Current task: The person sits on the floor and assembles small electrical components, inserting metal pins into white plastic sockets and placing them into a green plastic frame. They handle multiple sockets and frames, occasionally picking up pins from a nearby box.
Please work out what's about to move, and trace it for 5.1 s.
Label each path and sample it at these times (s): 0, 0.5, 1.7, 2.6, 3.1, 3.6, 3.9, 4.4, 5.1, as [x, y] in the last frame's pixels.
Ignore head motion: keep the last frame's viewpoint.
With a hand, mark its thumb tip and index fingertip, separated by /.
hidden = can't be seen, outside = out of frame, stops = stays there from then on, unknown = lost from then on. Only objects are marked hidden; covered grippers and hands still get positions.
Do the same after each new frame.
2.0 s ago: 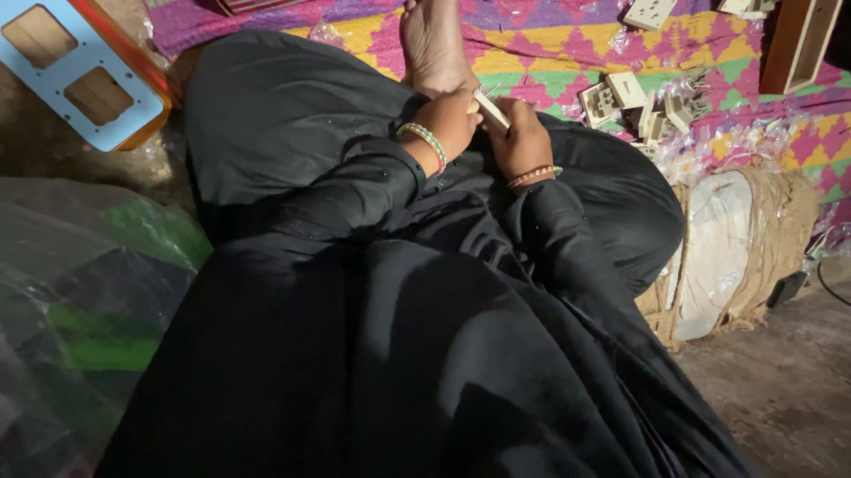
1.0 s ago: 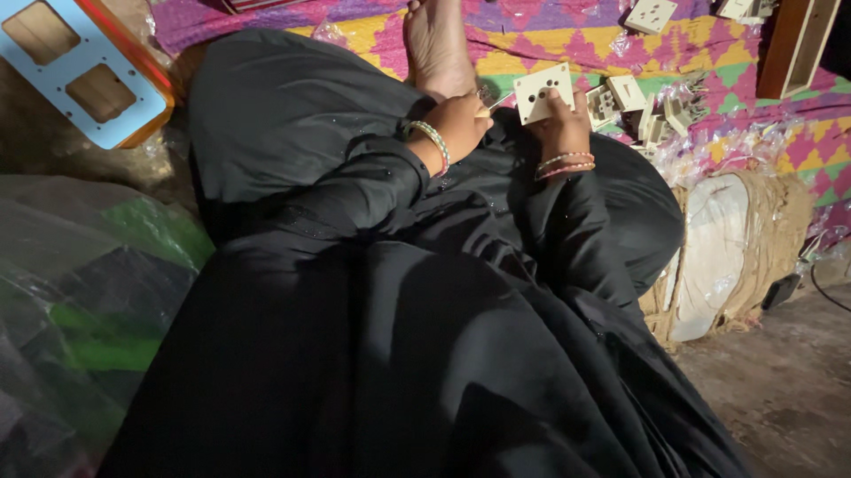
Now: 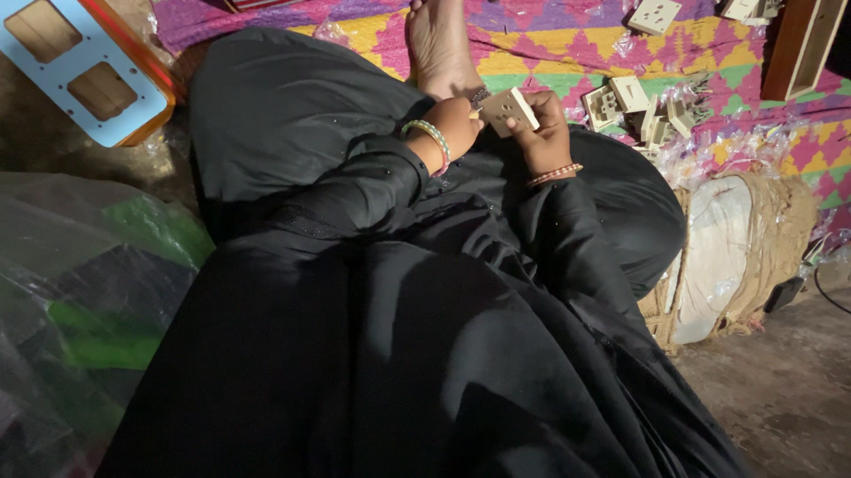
white five-hole socket: [509, 112] [553, 98] [588, 105] [674, 86] [645, 84] [560, 96] [533, 118] [528, 132] [546, 131]
wooden-handled screwdriver: [475, 114] [480, 119] [464, 127] [512, 61] [511, 25] stops
left hand: [481, 120]/[468, 118] [484, 127]/[471, 121] [479, 130]/[466, 126] [556, 80]/[570, 77] [581, 83]/[581, 68] [531, 97]/[531, 78] [509, 109]/[516, 94] [468, 79]/[471, 56] [185, 11]/outside
right hand: [508, 118]/[525, 103] [548, 93]/[567, 90] [615, 109]/[604, 102] [694, 92]/[678, 89] [652, 93]/[646, 95] [578, 109]/[567, 104] [558, 121]/[553, 117] [539, 138]/[543, 133] [549, 138]/[551, 138]

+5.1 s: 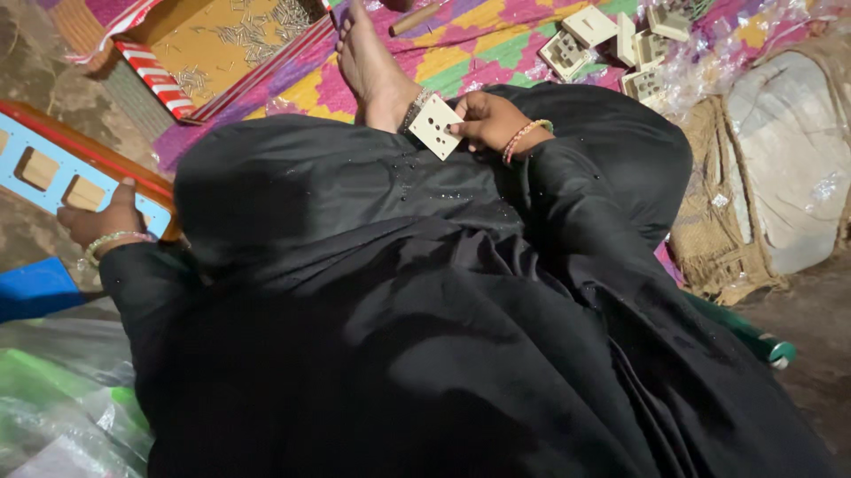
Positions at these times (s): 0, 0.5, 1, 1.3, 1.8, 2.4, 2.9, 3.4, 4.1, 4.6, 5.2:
white five-hole socket: [437, 126] [435, 108] [506, 53] [499, 52] [496, 39] stops
white five-hole socket: outside outside outside outside outside hidden hidden outside outside outside [498, 21]
wooden-handled screwdriver: [419, 17] [419, 17] [419, 17] [419, 17] [419, 17] [419, 17] [419, 17] [419, 17] [419, 17] [427, 16] [384, 49]
left hand: [128, 187]/[74, 201] [101, 154]/[30, 147] [439, 158]/[424, 159] [428, 133]/[411, 141] [424, 117]/[417, 131] [421, 103]/[418, 119] [421, 103]/[419, 121] [417, 99]/[415, 117] [467, 30]/[461, 24] [452, 7]/[439, 6] [417, 58]/[407, 45]
right hand: [450, 128]/[456, 125] [453, 112]/[459, 108] [517, 55]/[530, 49] [516, 48]/[518, 38] outside outside outside outside outside outside [526, 27]/[531, 23]

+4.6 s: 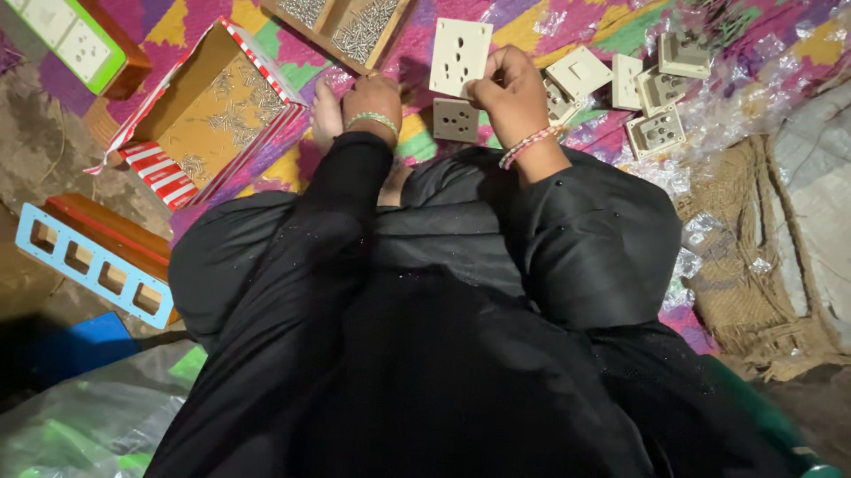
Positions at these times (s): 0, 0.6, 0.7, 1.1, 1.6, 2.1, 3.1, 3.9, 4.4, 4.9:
white five-hole socket: [460, 57] [427, 109] [414, 128] [384, 176] [385, 168] [400, 148] [374, 180] [371, 173] [388, 151] [398, 153]
wooden-handled screwdriver: [403, 85] [342, 134] [341, 168] [343, 187] [353, 184] [353, 186] [365, 184] [365, 174] [362, 187] [355, 177]
left hand: [397, 92]/[387, 91] [340, 159]/[332, 147] [331, 188]/[325, 178] [324, 212]/[317, 203] [331, 208]/[322, 200] [326, 208]/[325, 202] [336, 196]/[341, 191] [344, 199]/[338, 192] [335, 215]/[329, 207] [333, 204]/[325, 199]
right hand: [474, 84]/[487, 80] [441, 120]/[448, 114] [428, 136]/[436, 128] [396, 180]/[398, 171] [386, 181]/[405, 168] [401, 156]/[415, 150] [374, 195]/[371, 173] [365, 187]/[366, 169] [381, 155]/[393, 148] [394, 159]/[405, 150]

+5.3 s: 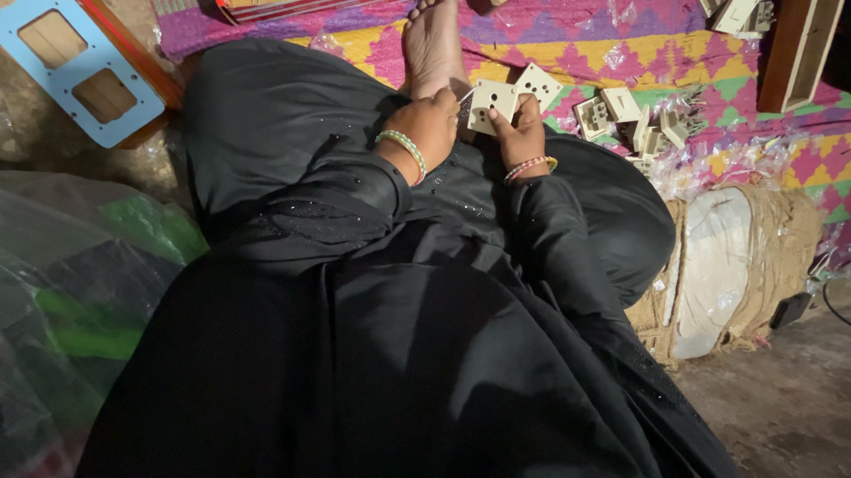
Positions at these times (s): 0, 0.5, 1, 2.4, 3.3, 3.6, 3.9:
white five-hole socket: [492, 106] [493, 107] [485, 112] [505, 164] [624, 122] [634, 60] [603, 51]
wooden-handled screwdriver: [459, 102] [458, 102] [450, 106] [486, 173] [571, 83] [579, 6] [571, 11]
left hand: [456, 116]/[447, 106] [455, 117]/[447, 106] [456, 107]/[448, 105] [488, 183]/[486, 159] [576, 98]/[578, 71] [594, 38]/[585, 24] [580, 41]/[578, 18]
right hand: [492, 109]/[506, 105] [492, 112]/[507, 106] [482, 123]/[498, 118] [500, 170]/[531, 154] [631, 130]/[667, 110] [638, 63]/[662, 42] [604, 49]/[617, 30]

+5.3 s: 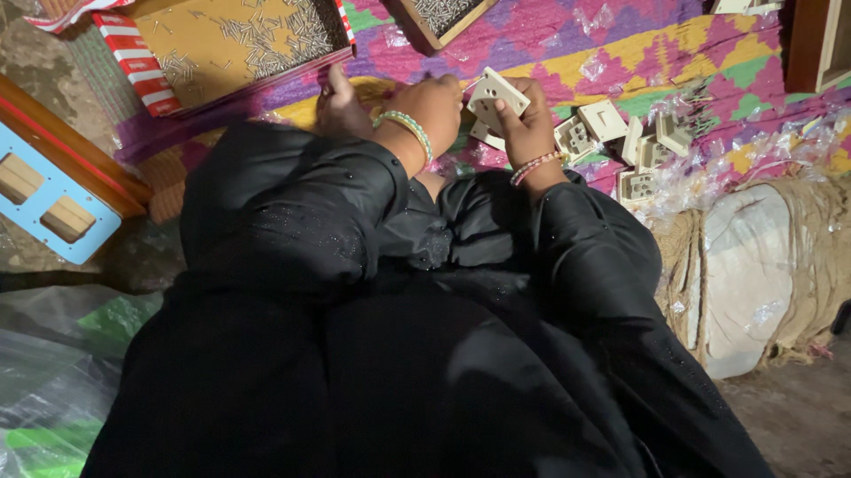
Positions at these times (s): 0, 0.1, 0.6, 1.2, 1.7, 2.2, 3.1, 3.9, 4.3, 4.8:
white five-hole socket: [499, 100] [498, 99] [493, 103] [483, 105] [540, 83] [523, 90] [481, 108] [543, 77] [527, 78] [516, 84]
wooden-handled screwdriver: [463, 90] [462, 94] [457, 100] [462, 96] [467, 93] [470, 101] hidden [469, 109] [488, 123] [488, 129]
left hand: [455, 100]/[451, 101] [459, 101]/[453, 105] [460, 101]/[455, 107] [461, 103]/[451, 96] [465, 103]/[454, 105] [466, 110]/[456, 106] [447, 119]/[449, 116] [466, 117]/[456, 115] [483, 131]/[475, 128] [484, 133]/[474, 133]
right hand: [498, 100]/[504, 88] [498, 102]/[504, 90] [493, 107]/[500, 92] [475, 114]/[483, 101] [550, 77]/[556, 71] [532, 82]/[538, 72] [482, 111]/[490, 97] [569, 75]/[566, 64] [554, 78]/[550, 61] [529, 80]/[531, 68]

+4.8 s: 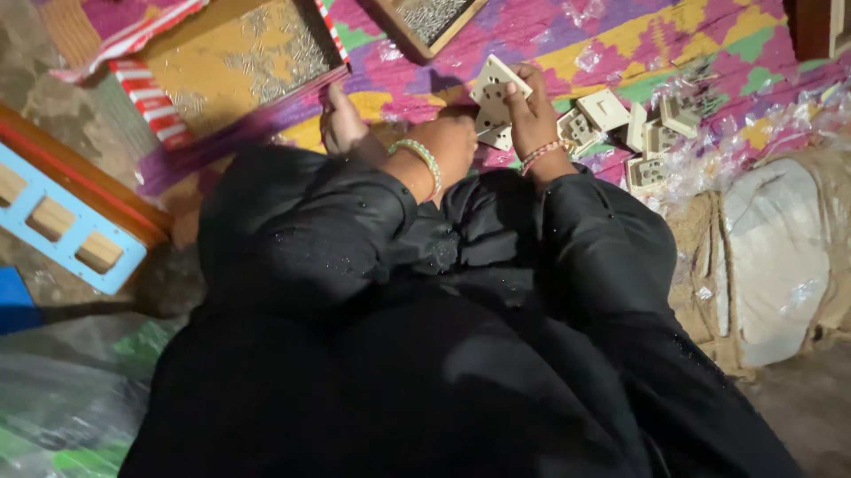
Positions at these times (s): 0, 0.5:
white five-hole socket: [500, 88] [598, 53]
right hand: [512, 83]/[513, 70] [613, 48]/[613, 46]

